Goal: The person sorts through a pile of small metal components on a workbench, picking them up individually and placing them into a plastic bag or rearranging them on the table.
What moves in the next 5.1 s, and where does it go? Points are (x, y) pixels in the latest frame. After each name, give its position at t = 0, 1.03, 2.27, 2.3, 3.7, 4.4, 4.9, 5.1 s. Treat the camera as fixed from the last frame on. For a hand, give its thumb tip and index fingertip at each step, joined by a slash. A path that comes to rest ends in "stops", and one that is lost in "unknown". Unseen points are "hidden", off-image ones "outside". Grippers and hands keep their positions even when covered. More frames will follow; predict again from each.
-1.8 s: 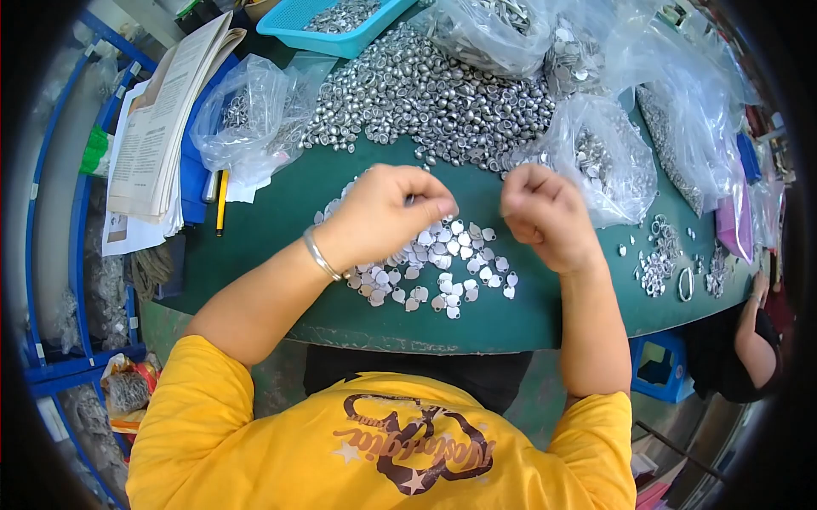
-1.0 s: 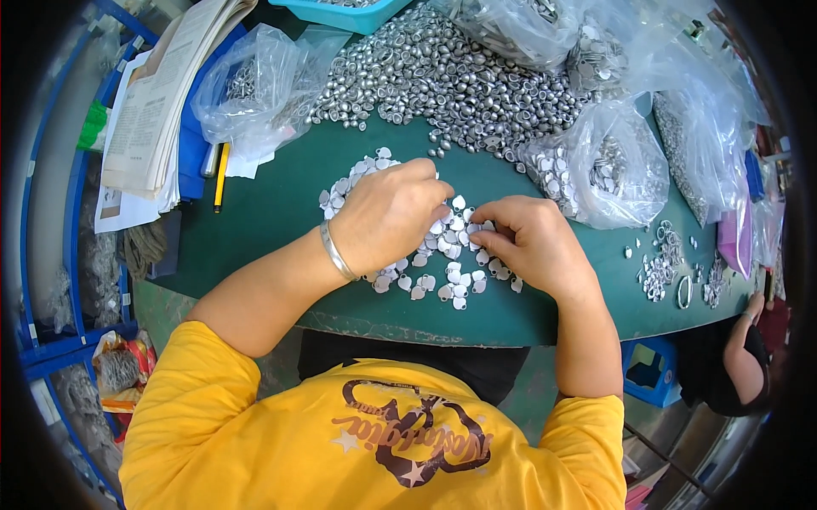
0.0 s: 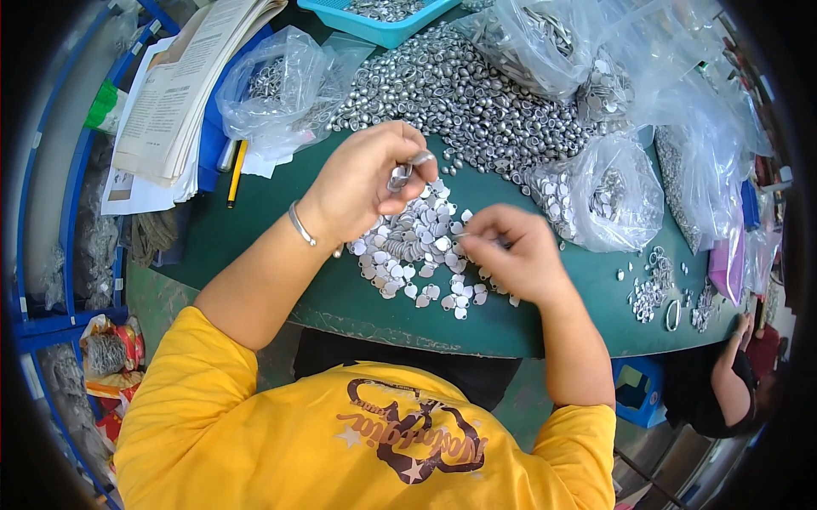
handful of silver heart charms: (400, 176) hidden (383, 174) (382, 174) hidden hidden hidden hidden
left hand: (426, 136)/(431, 148) (440, 230)/(440, 218) (414, 184)/(412, 177) (419, 192)/(415, 182) (441, 223)/(442, 214) (436, 219)/(438, 215) (453, 225)/(456, 219) (439, 237)/(441, 240)
right hand: (466, 243)/(470, 240) (465, 234)/(467, 227) (450, 231)/(450, 217) (443, 236)/(445, 217) (471, 205)/(478, 201) (494, 237)/(495, 237) (490, 228)/(490, 215) (488, 234)/(488, 217)

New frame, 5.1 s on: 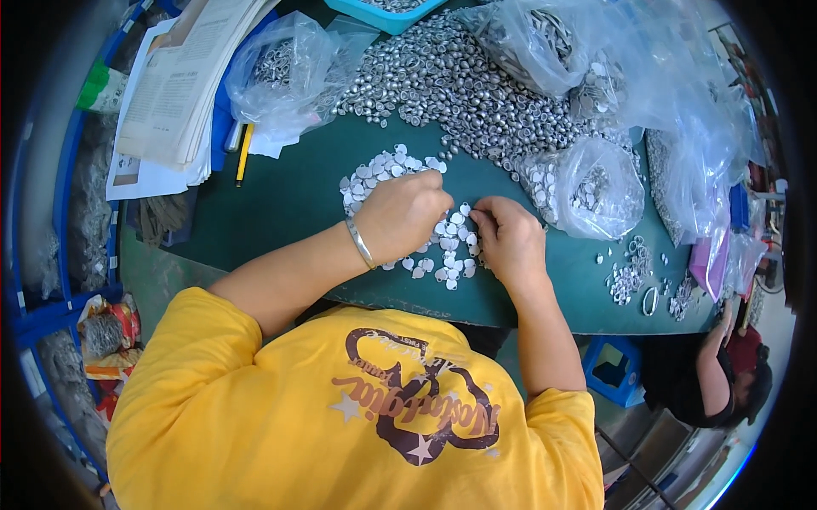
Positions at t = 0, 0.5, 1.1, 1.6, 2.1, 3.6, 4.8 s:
handful of silver heart charms: hidden (496, 236) (627, 218) hidden hidden hidden hidden
left hand: (434, 215)/(435, 217) (450, 193)/(444, 188) (444, 160)/(439, 160) (445, 196)/(448, 190) (448, 208)/(449, 200) (446, 233)/(451, 218) (465, 208)/(464, 199)
right hand: (478, 213)/(479, 198) (494, 206)/(480, 213) (664, 185)/(633, 195) (504, 215)/(510, 207) (486, 230)/(487, 228) (470, 235)/(475, 229) (527, 243)/(527, 239)

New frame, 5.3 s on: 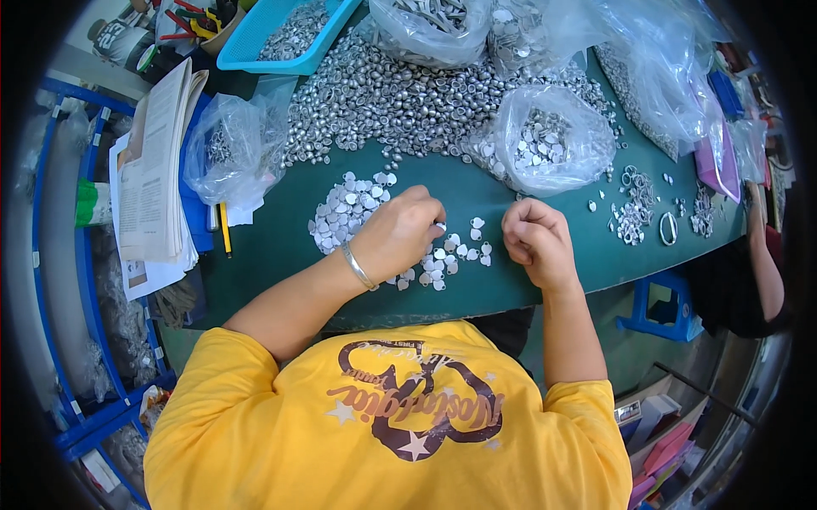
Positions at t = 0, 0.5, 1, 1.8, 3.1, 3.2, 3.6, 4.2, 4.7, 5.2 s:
handful of silver heart charms: hidden hidden hidden hidden (434, 212) hidden hidden hidden hidden (368, 244)
left hand: (438, 231)/(436, 222) (439, 238)/(442, 226) (436, 242)/(437, 230) (450, 247)/(444, 237) (453, 234)/(454, 230) (443, 257)/(449, 243) (445, 237)/(439, 237) (426, 266)/(426, 261) (417, 265)/(417, 253) (396, 260)/(387, 254)
right hand: (510, 231)/(506, 225) (496, 225)/(491, 227) (526, 224)/(527, 222) (486, 241)/(488, 231) (462, 268)/(460, 258) (465, 264)/(466, 258) (472, 251)/(477, 245) (458, 253)/(460, 246) (444, 281)/(443, 272) (451, 268)/(455, 263)

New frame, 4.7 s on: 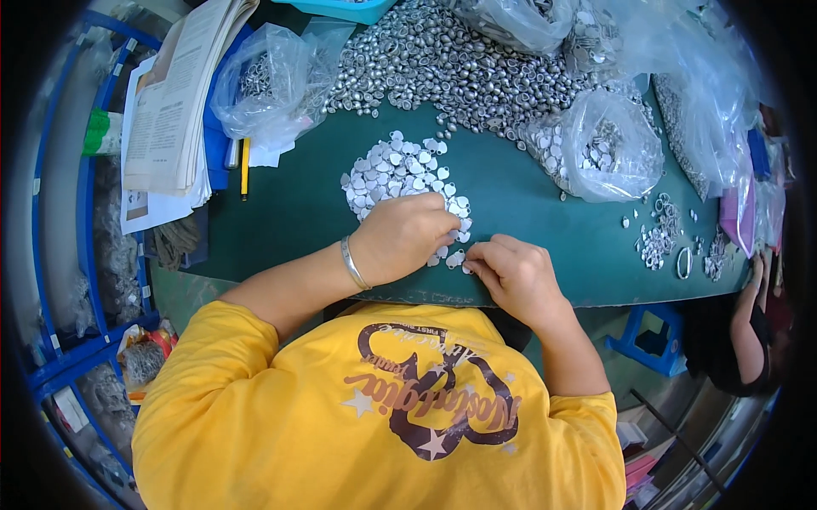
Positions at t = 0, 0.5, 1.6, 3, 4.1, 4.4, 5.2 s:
handful of silver heart charms: hidden (409, 209) (393, 209) (541, 224) (523, 224) (517, 224) (459, 221)
left hand: (449, 241)/(453, 229) (435, 232)/(427, 224) (410, 185)/(413, 186) (452, 197)/(457, 185) (403, 179)/(396, 180) (421, 200)/(420, 186) (458, 183)/(458, 189)
right hand: (474, 264)/(475, 255) (483, 251)/(489, 247) (463, 216)/(467, 207) (539, 210)/(528, 206) (454, 211)/(456, 201) (511, 215)/(512, 213) (473, 179)/(449, 179)

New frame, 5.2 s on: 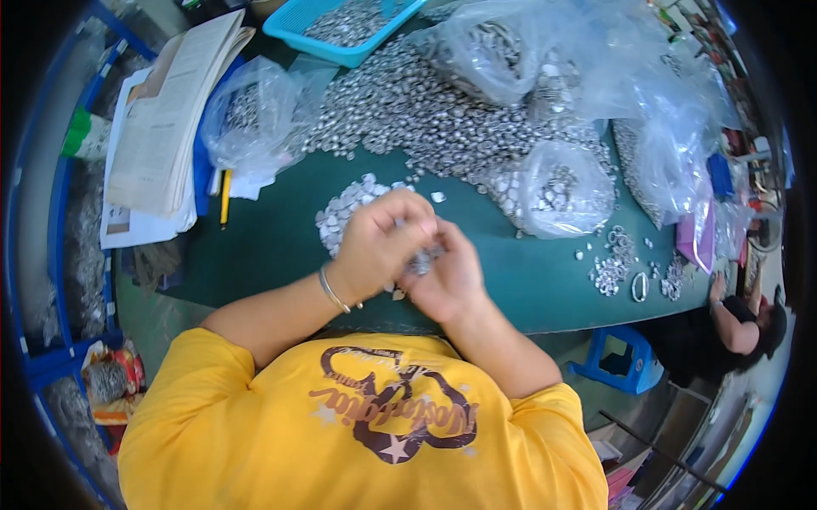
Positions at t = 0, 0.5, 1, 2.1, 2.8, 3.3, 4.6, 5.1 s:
handful of silver heart charms: (424, 259) (592, 207) hidden hidden hidden hidden hidden hidden
left hand: (425, 225)/(425, 231) (371, 164)/(371, 146) (407, 222)/(410, 215) (379, 234)/(383, 229) (381, 216)/(383, 206) (386, 237)/(391, 225) (396, 246)/(394, 238) (383, 224)/(387, 223)
right hand: (438, 220)/(416, 220) (619, 175)/(601, 182) (439, 203)/(442, 196) (459, 225)/(453, 214) (407, 246)/(412, 238) (416, 247)/(412, 237) (422, 234)/(423, 232) (427, 255)/(428, 245)

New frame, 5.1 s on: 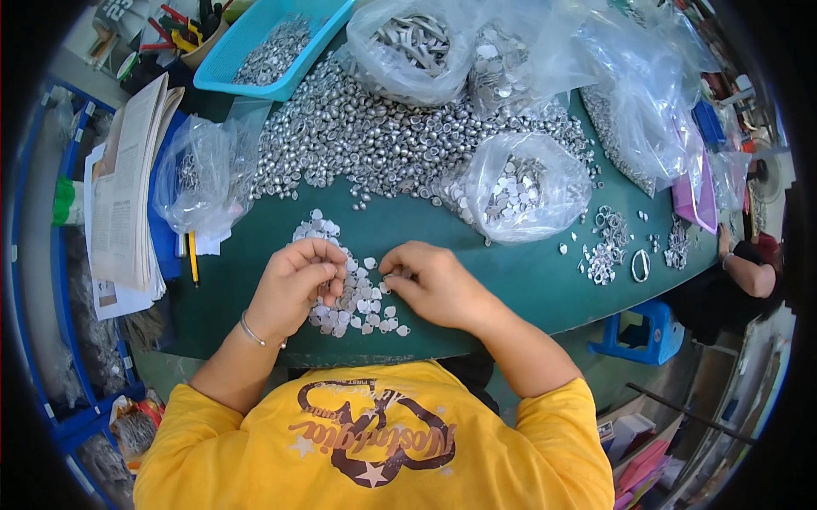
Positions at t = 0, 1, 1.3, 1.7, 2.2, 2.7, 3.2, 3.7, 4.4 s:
small silver heart charm: hidden hidden hidden hidden hidden (469, 257) (394, 290) (396, 291) hidden
left hand: (335, 260)/(340, 258) (364, 287)/(358, 280) (371, 293)/(363, 287) (372, 298)/(365, 292) (373, 300)/(366, 294) (383, 294)/(387, 283) (384, 290)/(388, 293) (386, 291)/(390, 287) (284, 102)/(293, 86)
right hand: (390, 281)/(389, 270) (512, 173)/(504, 166) (519, 176)/(506, 164) (515, 184)/(510, 183) (514, 188)/(521, 186) (471, 262)/(473, 257) (399, 296)/(401, 290) (404, 294)/(401, 283) (415, 285)/(410, 281)

